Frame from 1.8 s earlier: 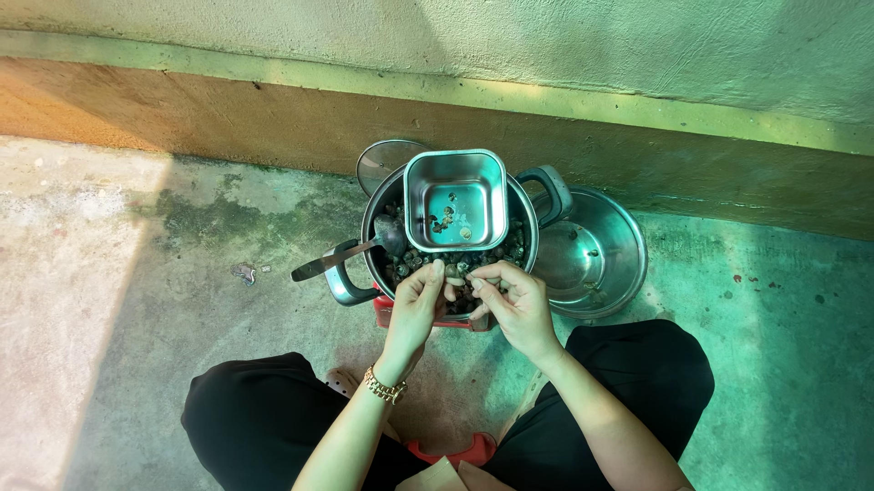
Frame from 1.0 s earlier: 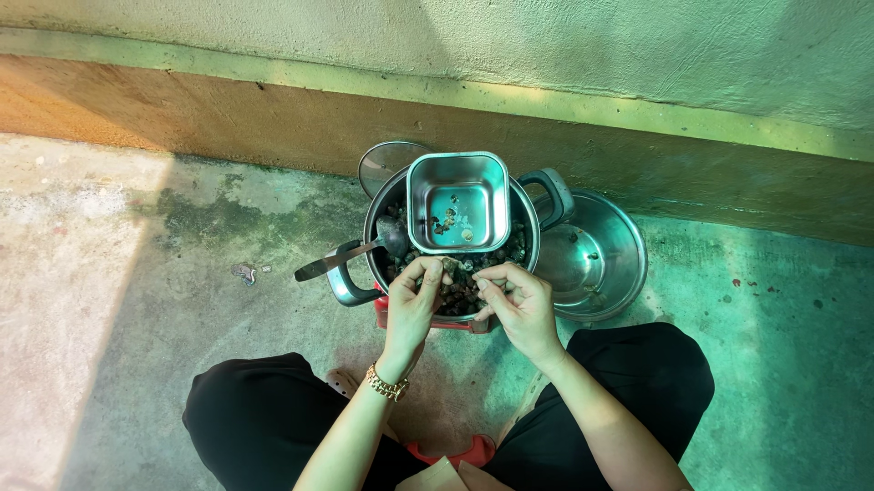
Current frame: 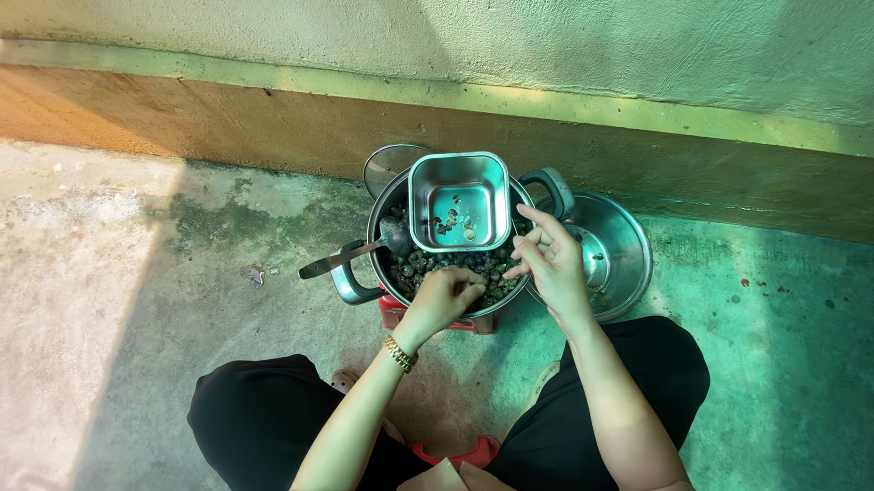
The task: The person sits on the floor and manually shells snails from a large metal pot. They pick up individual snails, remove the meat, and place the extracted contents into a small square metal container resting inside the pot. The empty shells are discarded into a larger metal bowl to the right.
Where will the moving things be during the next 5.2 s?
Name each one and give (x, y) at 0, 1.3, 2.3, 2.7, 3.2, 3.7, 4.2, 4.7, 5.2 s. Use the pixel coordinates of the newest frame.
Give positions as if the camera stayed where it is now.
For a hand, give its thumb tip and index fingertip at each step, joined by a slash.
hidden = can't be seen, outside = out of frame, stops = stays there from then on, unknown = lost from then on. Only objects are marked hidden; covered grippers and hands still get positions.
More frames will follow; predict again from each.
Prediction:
thin metal pick: (516, 229) (466, 278) (467, 279) (464, 273) (466, 271) (488, 238) (491, 238) (643, 234) (716, 242)
small dark snail: hidden (457, 276) (455, 276) (444, 271) (440, 266) (429, 263) hidden hidden hidden
left hand: (481, 290)/(479, 285) (450, 282)/(451, 270) (449, 282)/(449, 269) (441, 270)/(446, 275) (427, 260)/(441, 278) (422, 259)/(431, 261) (416, 281)/(403, 291) (584, 310)/(589, 321) (560, 261)/(565, 260)
right hand: (516, 240)/(516, 208) (476, 287)/(473, 281) (479, 288)/(475, 284) (474, 281)/(467, 275) (477, 279)/(470, 276) (492, 246)/(483, 220) (489, 241)/(482, 207) (660, 234)/(660, 210) (730, 257)/(729, 232)

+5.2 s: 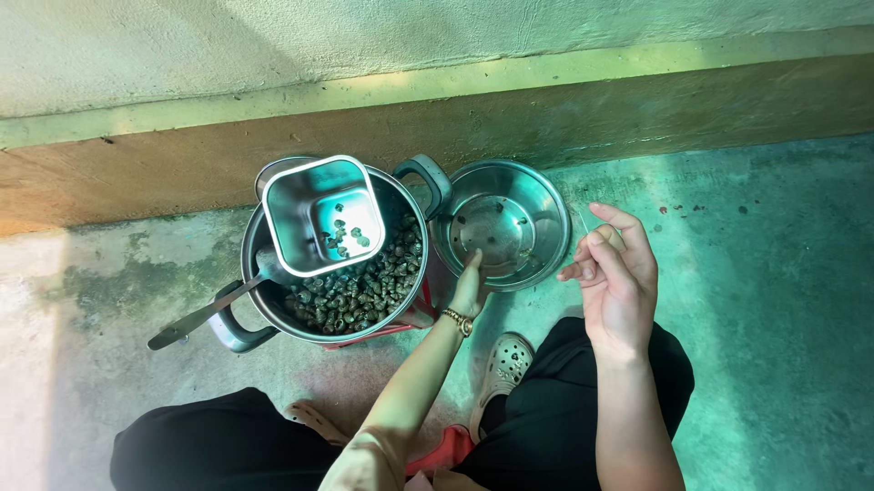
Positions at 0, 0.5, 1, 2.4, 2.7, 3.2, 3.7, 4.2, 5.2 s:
thin metal pick: (583, 222) (447, 254) (399, 275) (346, 316) (345, 319) (344, 315) (345, 312) (346, 312) (360, 279)
small dark snail: hidden hidden hidden (333, 310) (333, 312) (335, 311) (329, 306) (323, 306) (303, 312)
left hand: (479, 250)/(487, 245) (329, 312)/(315, 313) (340, 311)/(333, 291) (323, 320)/(329, 304) (326, 321)/(329, 305) (329, 319)/(327, 303) (311, 307)/(339, 323) (321, 316)/(333, 309) (293, 311)/(312, 315)
right hand: (597, 237)/(594, 209) (460, 254)/(446, 246) (411, 280)/(400, 271) (363, 321)/(356, 319) (361, 325)/(354, 326) (353, 322)/(348, 317) (356, 318)/(350, 312) (360, 318)/(353, 316) (371, 286)/(362, 281)

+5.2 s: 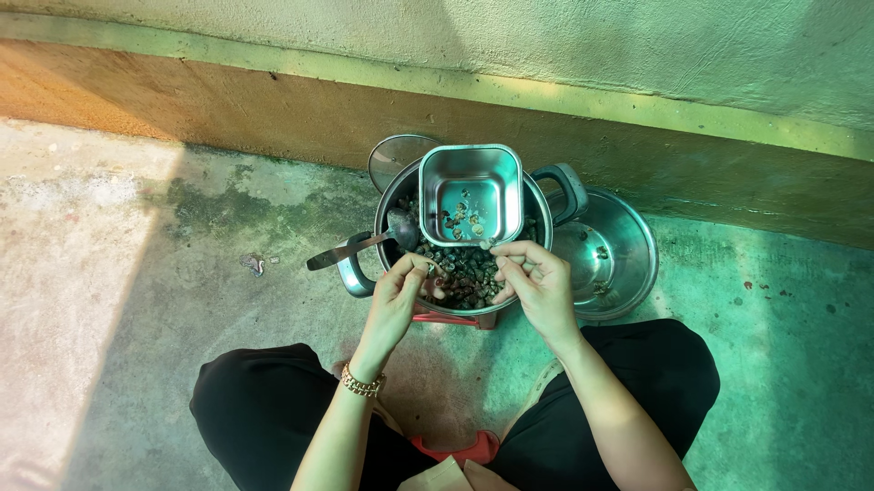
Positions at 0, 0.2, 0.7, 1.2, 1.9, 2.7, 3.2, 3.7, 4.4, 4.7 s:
thin metal pick: (492, 252) (503, 232) (518, 240) (489, 271) (485, 278) (481, 271) (483, 270) (506, 241) (524, 237) (525, 240)
small dark snail: hidden hidden hidden (470, 273) (479, 275) (455, 265) (458, 258) (440, 259) hidden hidden
left hand: (423, 264)/(437, 273) (412, 261)/(433, 259) (446, 262)/(445, 263) (468, 277)/(464, 266) (475, 279)/(474, 264) (447, 258)/(462, 278) (451, 261)/(460, 255) (424, 258)/(435, 255) (461, 282)/(458, 273) (446, 284)/(448, 285)
right hand: (501, 261)/(493, 255) (505, 234)/(495, 213) (519, 248)/(514, 219) (502, 278)/(498, 277) (494, 283)/(493, 280) (491, 281)/(486, 276) (492, 280)/(487, 275) (509, 245)/(499, 233) (525, 243)/(517, 219) (530, 250)/(521, 226)

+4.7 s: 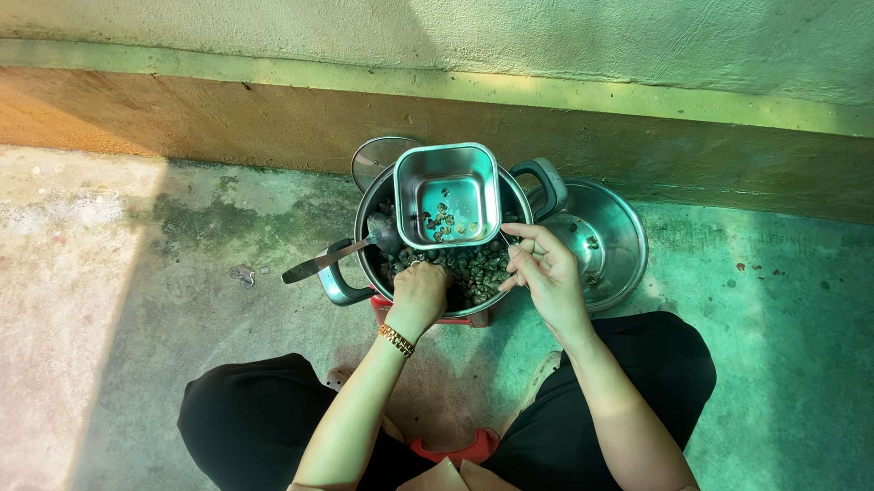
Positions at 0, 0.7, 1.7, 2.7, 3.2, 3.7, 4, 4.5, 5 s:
thin metal pick: (505, 240) (457, 278) (460, 277) (452, 274) (453, 272) (481, 240) (545, 223) (657, 247) (649, 243)
left hand: (434, 287)/(436, 288) (434, 277)/(440, 257) (443, 281)/(447, 262) (420, 262)/(439, 277) (419, 260)/(435, 280) (413, 260)/(430, 274) (474, 284)/(490, 279) (550, 259)/(552, 265) (535, 279)/(541, 269)
right hand: (511, 250)/(500, 227) (471, 288)/(466, 282) (469, 284)/(465, 284) (460, 280)/(455, 275) (464, 280)/(458, 275) (484, 245)/(471, 224) (550, 234)/(545, 206) (663, 261)/(657, 232) (656, 251)/(648, 222)

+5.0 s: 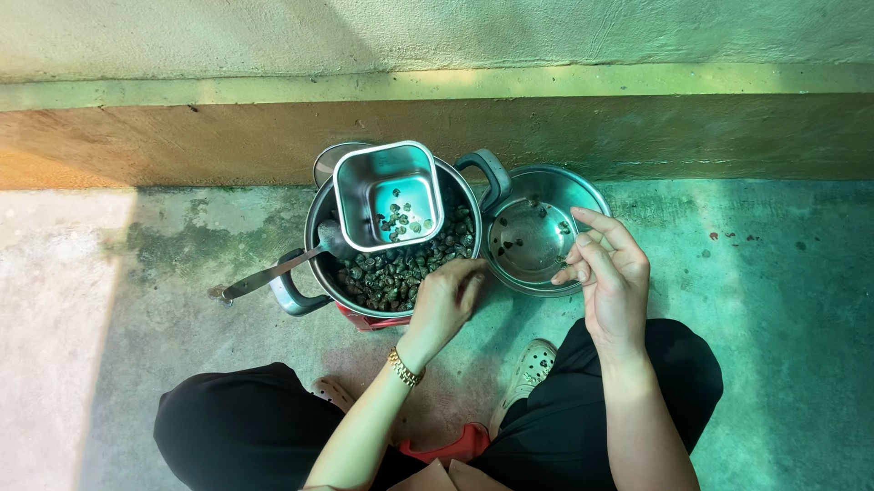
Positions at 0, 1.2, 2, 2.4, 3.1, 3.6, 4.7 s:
thin metal pick: (574, 228) (499, 226) (394, 278) (394, 292) (396, 279) (395, 281) (421, 238)
small dark snail: hidden hidden (386, 278) (389, 281) (384, 276) (379, 279) (354, 274)
left hand: (480, 273)/(486, 262) (404, 294)/(406, 276) (375, 287)/(380, 277) (375, 288)/(380, 276) (374, 285)/(377, 275) (372, 284)/(379, 282) (339, 273)/(360, 265)
right hand: (580, 235)/(571, 207) (507, 238)/(497, 215) (407, 288)/(404, 285) (404, 298)/(400, 296) (411, 287)/(404, 282) (406, 285)/(399, 280) (434, 246)/(417, 234)

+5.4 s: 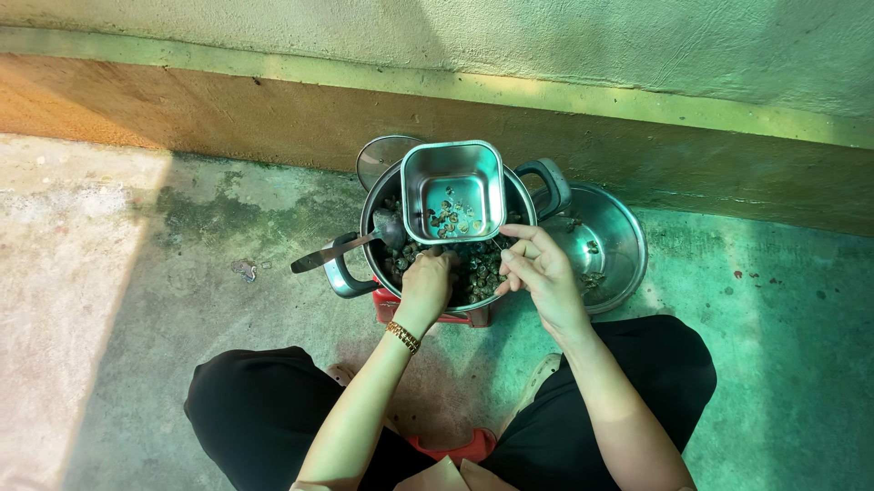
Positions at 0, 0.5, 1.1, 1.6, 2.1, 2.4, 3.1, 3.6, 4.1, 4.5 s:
thin metal pick: (497, 245) (470, 280) (472, 282) (468, 275) (465, 273) (465, 273) (480, 256) (477, 252) (475, 250) (486, 229)
small dark snail: hidden (459, 276) (462, 278) (459, 272) (437, 267) (435, 266) (428, 265) hidden hidden hidden
pale curled snail meat: hidden hidden hidden hidden (452, 268) (450, 267) (472, 251) (467, 249) (471, 242) (475, 214)
left hand: (448, 274)/(453, 263) (457, 287)/(450, 271) (461, 288)/(455, 272) (460, 282)/(447, 268) (428, 263)/(445, 292) (424, 259)/(443, 292) (420, 256)/(430, 247) (432, 246)/(435, 247) (468, 253)/(466, 248) (437, 253)/(441, 257)
right hand: (508, 256)/(499, 233) (482, 287)/(479, 283) (482, 288)/(480, 287) (473, 281)/(471, 277) (472, 282)/(468, 276) (473, 283)/(470, 276) (491, 263)/(483, 258) (485, 261)/(479, 256) (481, 260)/(480, 249) (486, 231)/(475, 210)

